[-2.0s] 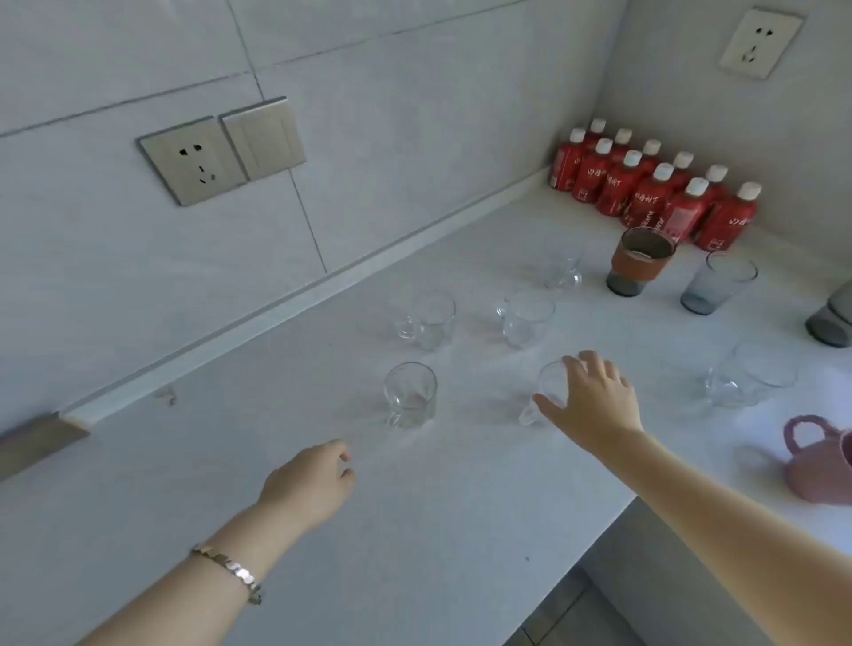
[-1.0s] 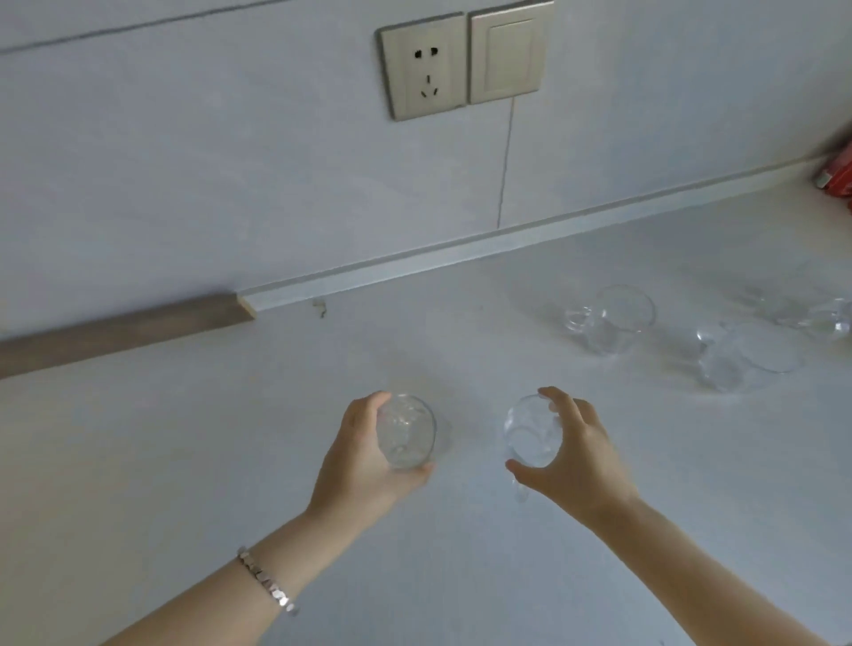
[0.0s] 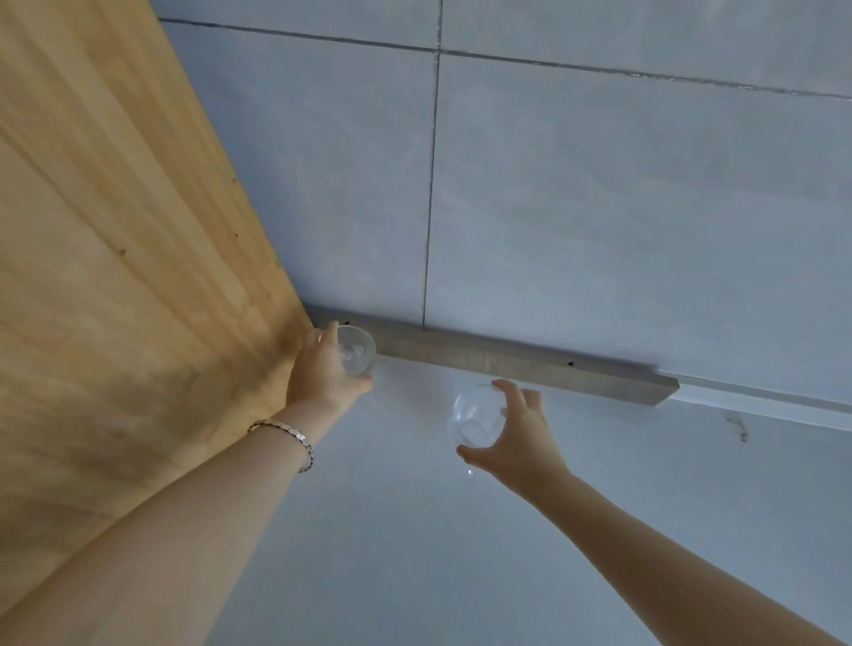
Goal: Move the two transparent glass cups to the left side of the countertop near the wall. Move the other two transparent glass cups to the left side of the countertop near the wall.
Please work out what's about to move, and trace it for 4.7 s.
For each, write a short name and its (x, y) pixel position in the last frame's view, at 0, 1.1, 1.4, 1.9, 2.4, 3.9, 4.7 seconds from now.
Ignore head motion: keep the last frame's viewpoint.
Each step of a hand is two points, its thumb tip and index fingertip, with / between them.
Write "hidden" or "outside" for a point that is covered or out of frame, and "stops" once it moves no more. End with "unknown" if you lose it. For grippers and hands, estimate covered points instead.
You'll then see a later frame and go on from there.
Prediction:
clear glass mug: (353, 350) (332, 354) stops
clear glass mug: (479, 416) (386, 355) stops
clear glass mug: outside outside outside outside outside (477, 388) (457, 364)
clear glass mug: outside outside outside outside outside (653, 521) (510, 377)
left hand: (370, 377)/(334, 319) (578, 526)/(577, 531) outside outside outside (509, 423)/(469, 370) (465, 426)/(431, 363)
right hand: (458, 451)/(489, 379) (693, 592)/(682, 556) outside outside outside (640, 569)/(663, 471) (488, 404)/(541, 345)

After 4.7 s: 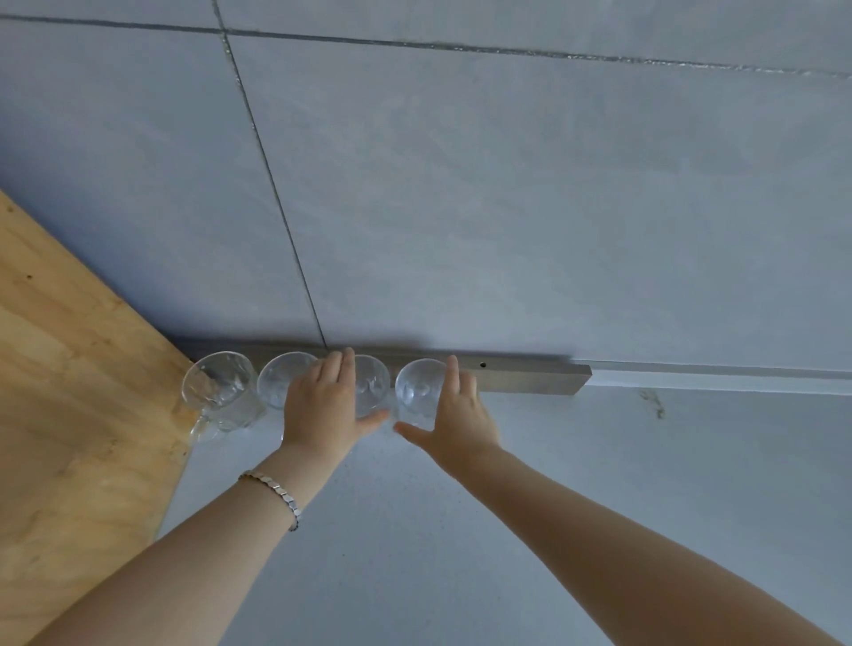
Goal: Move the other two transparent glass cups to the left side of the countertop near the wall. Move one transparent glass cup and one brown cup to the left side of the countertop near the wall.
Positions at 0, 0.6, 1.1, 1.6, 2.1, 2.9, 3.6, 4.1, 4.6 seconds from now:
clear glass mug: outside outside outside outside outside outside hidden outside (390, 635)
brown cup with orange sleeve: outside outside outside outside outside outside outside (633, 637) (503, 407)
left hand: (378, 450)/(337, 385) (688, 563)/(699, 580) outside outside outside outside outside outside/(406, 644) (408, 637)/(362, 552)
right hand: (397, 424)/(450, 351) outside/(827, 636) outside outside outside outside outside outside/(636, 531) (478, 432)/(518, 354)

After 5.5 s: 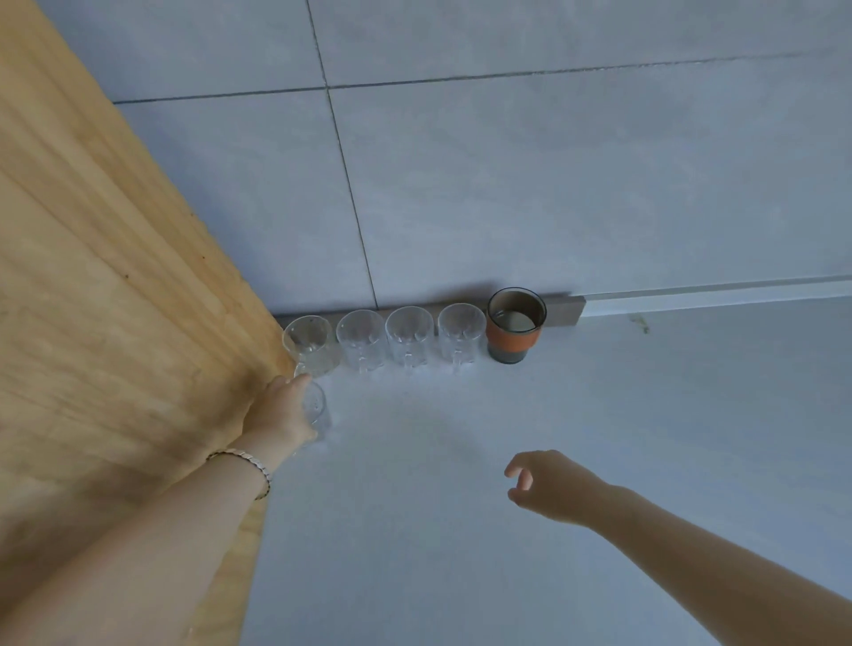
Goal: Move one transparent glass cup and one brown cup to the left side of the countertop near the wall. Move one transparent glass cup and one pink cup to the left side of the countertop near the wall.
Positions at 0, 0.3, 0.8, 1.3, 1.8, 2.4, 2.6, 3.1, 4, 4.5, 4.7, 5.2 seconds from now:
clear glass mug: (311, 409) (309, 410) (290, 411) stops
clear glass mug: outside outside outside outside outside outside outside outside outside (473, 611) (408, 503) (358, 394)
pink mug: outside outside outside outside outside outside outside outside outside (701, 578) (589, 508) (450, 435)
left hand: (314, 435)/(311, 385) (310, 429)/(302, 369) (573, 509)/(562, 514) outside outside outside outside outside outside (515, 624)/(417, 556) (440, 522)/(375, 483) (384, 414)/(351, 373)
right hand: (510, 486)/(502, 471) (522, 503)/(515, 488) (732, 579)/(716, 547) outside outside outside outside outside outside (652, 599)/(607, 475) (559, 540)/(528, 438) (442, 468)/(450, 394)

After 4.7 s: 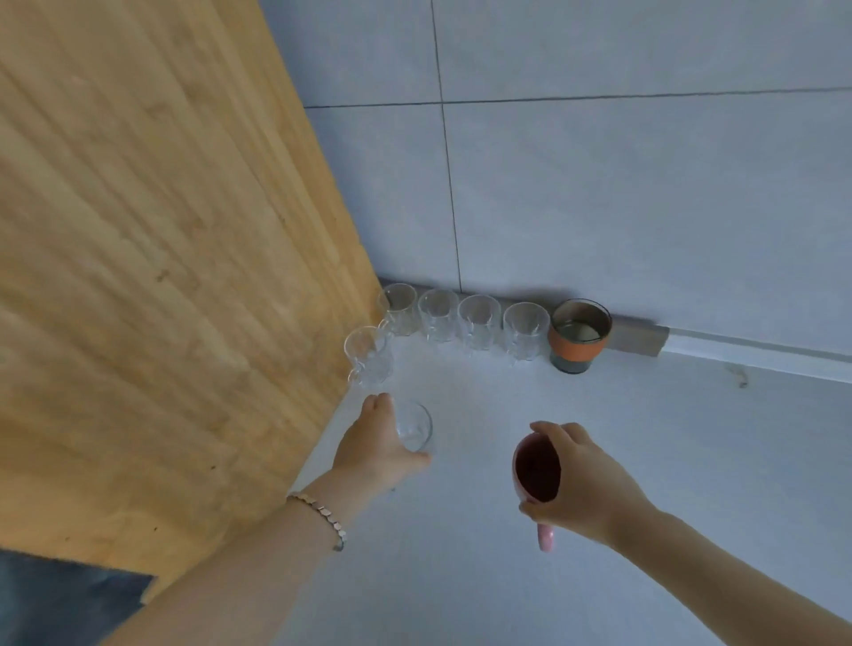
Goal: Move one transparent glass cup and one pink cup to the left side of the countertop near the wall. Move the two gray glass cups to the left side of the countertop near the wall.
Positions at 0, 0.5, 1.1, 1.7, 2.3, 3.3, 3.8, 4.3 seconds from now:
clear glass mug: (410, 428) (422, 359) (421, 364) (406, 360) stops
pink mug: (538, 473) (485, 418) (459, 371) (450, 369) stops
left hand: (432, 455)/(397, 410) (430, 372)/(417, 334) (428, 381)/(420, 330) (626, 484)/(617, 486) unknown
right hand: (517, 503)/(527, 418) (454, 423)/(484, 370) (424, 380)/(477, 334) (723, 641)/(746, 625) unknown

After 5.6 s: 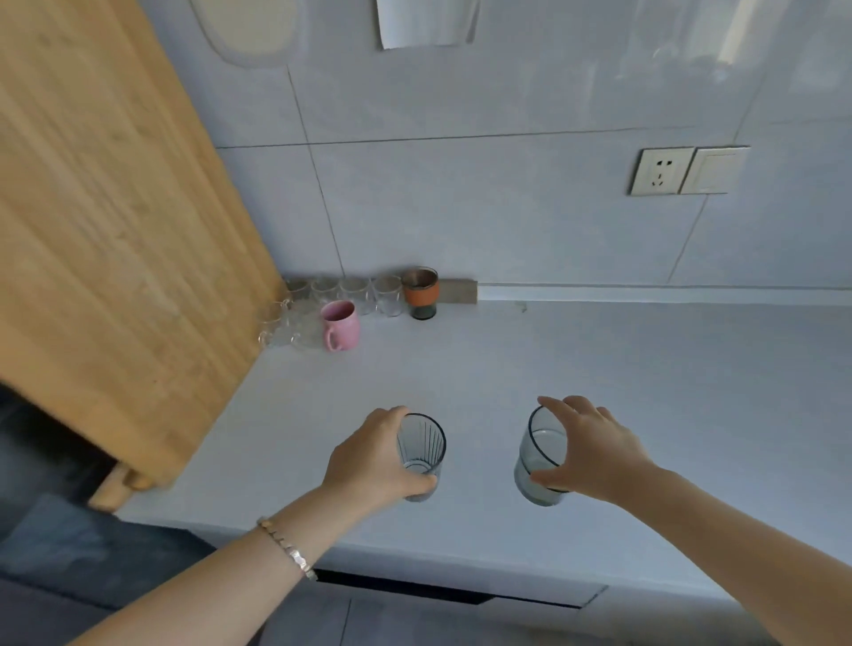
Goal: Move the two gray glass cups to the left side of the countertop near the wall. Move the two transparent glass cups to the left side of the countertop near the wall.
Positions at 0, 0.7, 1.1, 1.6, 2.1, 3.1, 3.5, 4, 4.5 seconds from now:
ribbed gray glass tumbler: (419, 452) (368, 329) (377, 318) (375, 316) (366, 319) stops
smoky gray stepped glass: (543, 457) (438, 343) (421, 329) (403, 312) (401, 319) stops
left hand: (438, 473)/(414, 407) (377, 338)/(366, 299) (379, 324)/(379, 300) (381, 319)/(383, 291) (458, 340)/(461, 339) outside outside outside outside
right hand: (527, 470)/(534, 390) (426, 351)/(431, 309) (408, 334)/(423, 300) (383, 321)/(414, 289) (503, 393)/(519, 390) unknown

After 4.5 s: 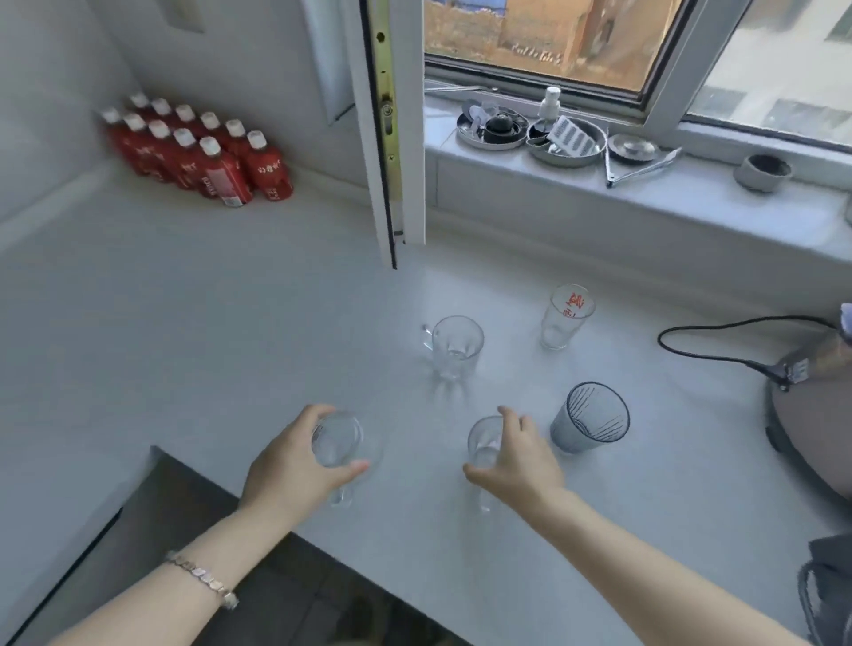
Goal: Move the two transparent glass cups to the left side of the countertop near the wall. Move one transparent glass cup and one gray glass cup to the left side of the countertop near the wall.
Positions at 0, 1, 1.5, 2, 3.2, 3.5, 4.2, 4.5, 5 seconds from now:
clear glass mug: (489, 448) outside outside hidden hidden hidden hidden hidden hidden
right hand: (463, 464)/(499, 405) outside unknown

